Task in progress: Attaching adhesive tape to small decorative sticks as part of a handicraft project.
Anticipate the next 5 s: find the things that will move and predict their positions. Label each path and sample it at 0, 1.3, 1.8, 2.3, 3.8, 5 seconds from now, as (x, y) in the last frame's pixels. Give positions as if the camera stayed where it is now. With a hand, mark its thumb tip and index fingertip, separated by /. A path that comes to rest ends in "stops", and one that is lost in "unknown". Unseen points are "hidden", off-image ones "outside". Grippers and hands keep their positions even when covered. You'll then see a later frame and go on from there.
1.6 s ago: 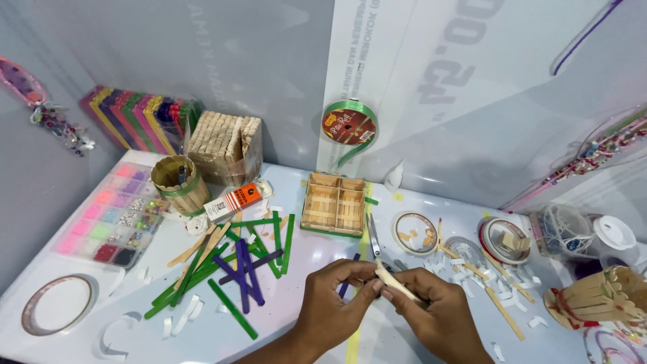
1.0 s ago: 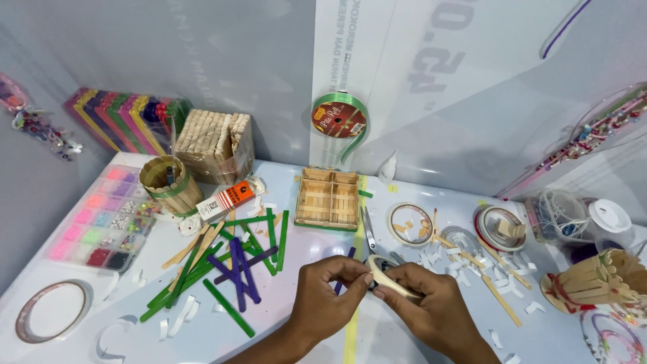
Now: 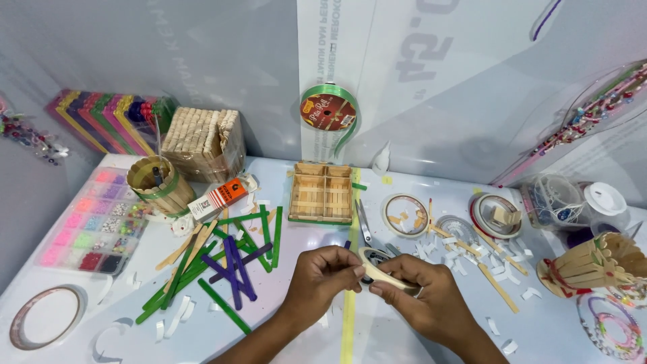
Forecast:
cream adhesive tape roll: (387, 275) (361, 294) (357, 319) (369, 309) (411, 288) (382, 279)
left hand: (362, 270)/(362, 271) (317, 241)/(323, 244) (342, 268)/(343, 268) (335, 256)/(335, 261) (333, 267)/(332, 258) (369, 262)/(377, 258)
right hand: (374, 289)/(376, 280) (401, 330)/(363, 300) (367, 318)/(344, 267) (372, 279)/(362, 297) (403, 260)/(381, 235) (371, 284)/(357, 258)

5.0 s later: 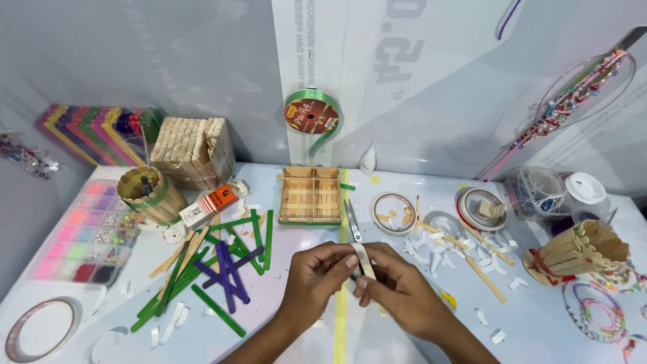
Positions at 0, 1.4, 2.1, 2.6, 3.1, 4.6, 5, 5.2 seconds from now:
cream adhesive tape roll: (368, 275) (366, 286) (358, 282) (361, 299) (366, 286) (367, 258) (357, 262) (358, 266)
left hand: (354, 259)/(363, 254) (364, 266)/(363, 264) (358, 268)/(359, 269) (349, 289)/(352, 278) (340, 281)/(343, 269) (353, 260)/(347, 224) (341, 252)/(348, 244) (344, 256)/(352, 249)
right hand: (358, 280)/(344, 256) (366, 296)/(348, 242) (368, 270)/(353, 251) (379, 281)/(366, 277) (390, 276)/(371, 248) (368, 266)/(366, 245) (376, 268)/(364, 257) (371, 272)/(361, 264)

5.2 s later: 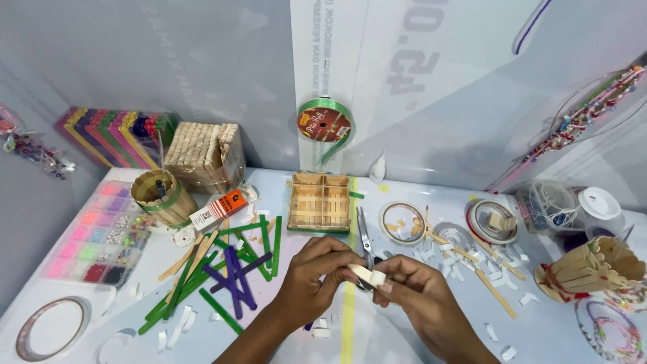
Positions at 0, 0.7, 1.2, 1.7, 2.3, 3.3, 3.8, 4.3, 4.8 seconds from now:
cream adhesive tape roll: (368, 277) (370, 288) (369, 289) (370, 293) (384, 280) (385, 302) (376, 291) stops
purple craft stick: (311, 320) (311, 320) (311, 320) (311, 320) (336, 268) (354, 257) (343, 256) stops
left hand: (355, 266)/(363, 259) (351, 271)/(373, 267) (361, 278)/(368, 271) (357, 267)/(365, 260) (334, 271)/(333, 276) (329, 247)/(329, 236) (331, 257)/(333, 245) (333, 261)/(338, 255) (333, 261)/(340, 256)
right hand: (381, 284)/(371, 275) (367, 289)/(363, 276) (363, 292)/(356, 274) (369, 279)/(364, 279) (392, 263)/(388, 270) (373, 273)/(382, 287) (350, 259)/(360, 272) stops

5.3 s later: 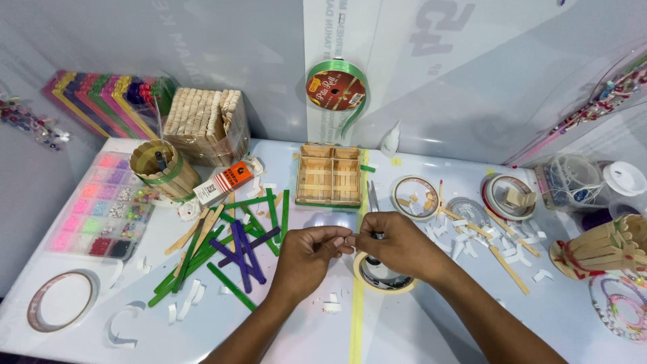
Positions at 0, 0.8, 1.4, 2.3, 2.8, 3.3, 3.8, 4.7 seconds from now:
cream adhesive tape roll: (385, 272) (384, 271) (387, 268) (388, 265) (398, 255) (397, 252) (396, 252) (392, 251)
purple craft stick: (356, 237) (371, 236) (374, 240) (374, 239) (375, 223) (372, 230) (368, 234) (366, 233)
left hand: (342, 238)/(350, 232) (352, 242)/(350, 235) (348, 239)/(344, 232) (343, 236)/(334, 247) (340, 244)/(328, 264) (341, 247)/(326, 267) (341, 247)/(324, 268) (337, 245)/(314, 266)
right hand: (359, 238)/(372, 248) (359, 239)/(365, 250) (364, 242)/(367, 253) (360, 242)/(366, 243) (370, 242)/(379, 245) (370, 237)/(379, 240) (368, 237)/(379, 239) (363, 237)/(364, 220)

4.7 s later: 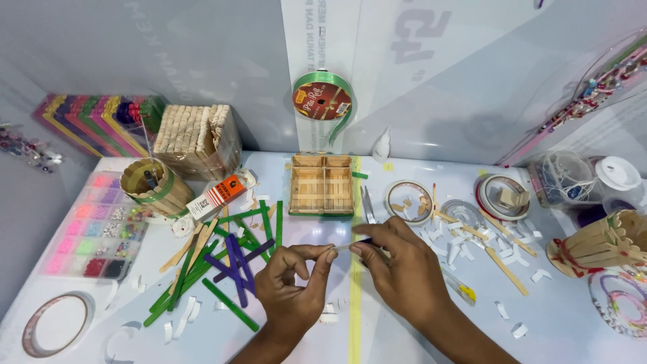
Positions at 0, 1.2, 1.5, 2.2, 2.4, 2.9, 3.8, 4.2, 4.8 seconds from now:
cream adhesive tape roll: (384, 260) (366, 277) (377, 260) (410, 259) (408, 258) (408, 259) (404, 259) (401, 258) (384, 263)
purple craft stick: (358, 243) (353, 243) (341, 241) (334, 237) (332, 236) (331, 237) (330, 236) (328, 236) (322, 240)
left hand: (328, 256)/(306, 279) (339, 242)/(345, 248) (314, 230)/(320, 242) (303, 226)/(307, 245) (301, 225)/(306, 246) (299, 227)/(308, 241) (297, 226)/(307, 243) (295, 226)/(305, 243) (348, 249)/(331, 217)
right hand: (356, 246)/(356, 229) (344, 245)/(343, 249) (356, 256)/(350, 247) (389, 257)/(381, 236) (387, 256)/(383, 237) (385, 252)/(381, 236) (382, 251)/(376, 235) (379, 249)/(375, 237) (374, 251)/(367, 243)

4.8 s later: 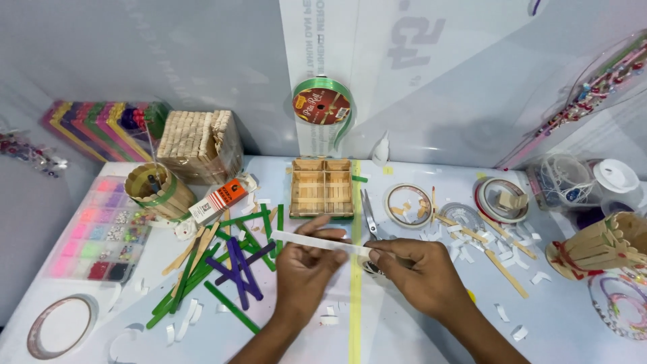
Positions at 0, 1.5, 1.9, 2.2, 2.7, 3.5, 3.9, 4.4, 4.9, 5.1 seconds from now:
cream adhesive tape roll: (383, 266) (415, 204) (399, 199) (397, 203) (398, 217) (382, 232) stops
purple craft stick: (322, 244) (372, 279) (386, 286) (352, 288) (341, 288) (350, 256) stops
yellow and clear utility knife: (456, 292) (456, 292) (456, 292) (456, 292) (456, 292) (456, 292) (456, 292) (442, 267) (398, 282) (385, 280)
left hand: (347, 252)/(331, 220) (326, 307)/(331, 294) (359, 264)/(377, 246) (370, 264)/(382, 270) (372, 259)/(381, 261) (354, 257)/(353, 261) (349, 258)/(350, 266) stops
right hand: (373, 254)/(366, 246) (419, 246)/(415, 232) (395, 244)/(394, 232) (385, 245)/(387, 232) (385, 248)/(389, 241) (368, 258)/(372, 251) (447, 271)/(441, 258) (450, 282)/(451, 283) (410, 309)/(404, 280) (396, 306)/(391, 280)

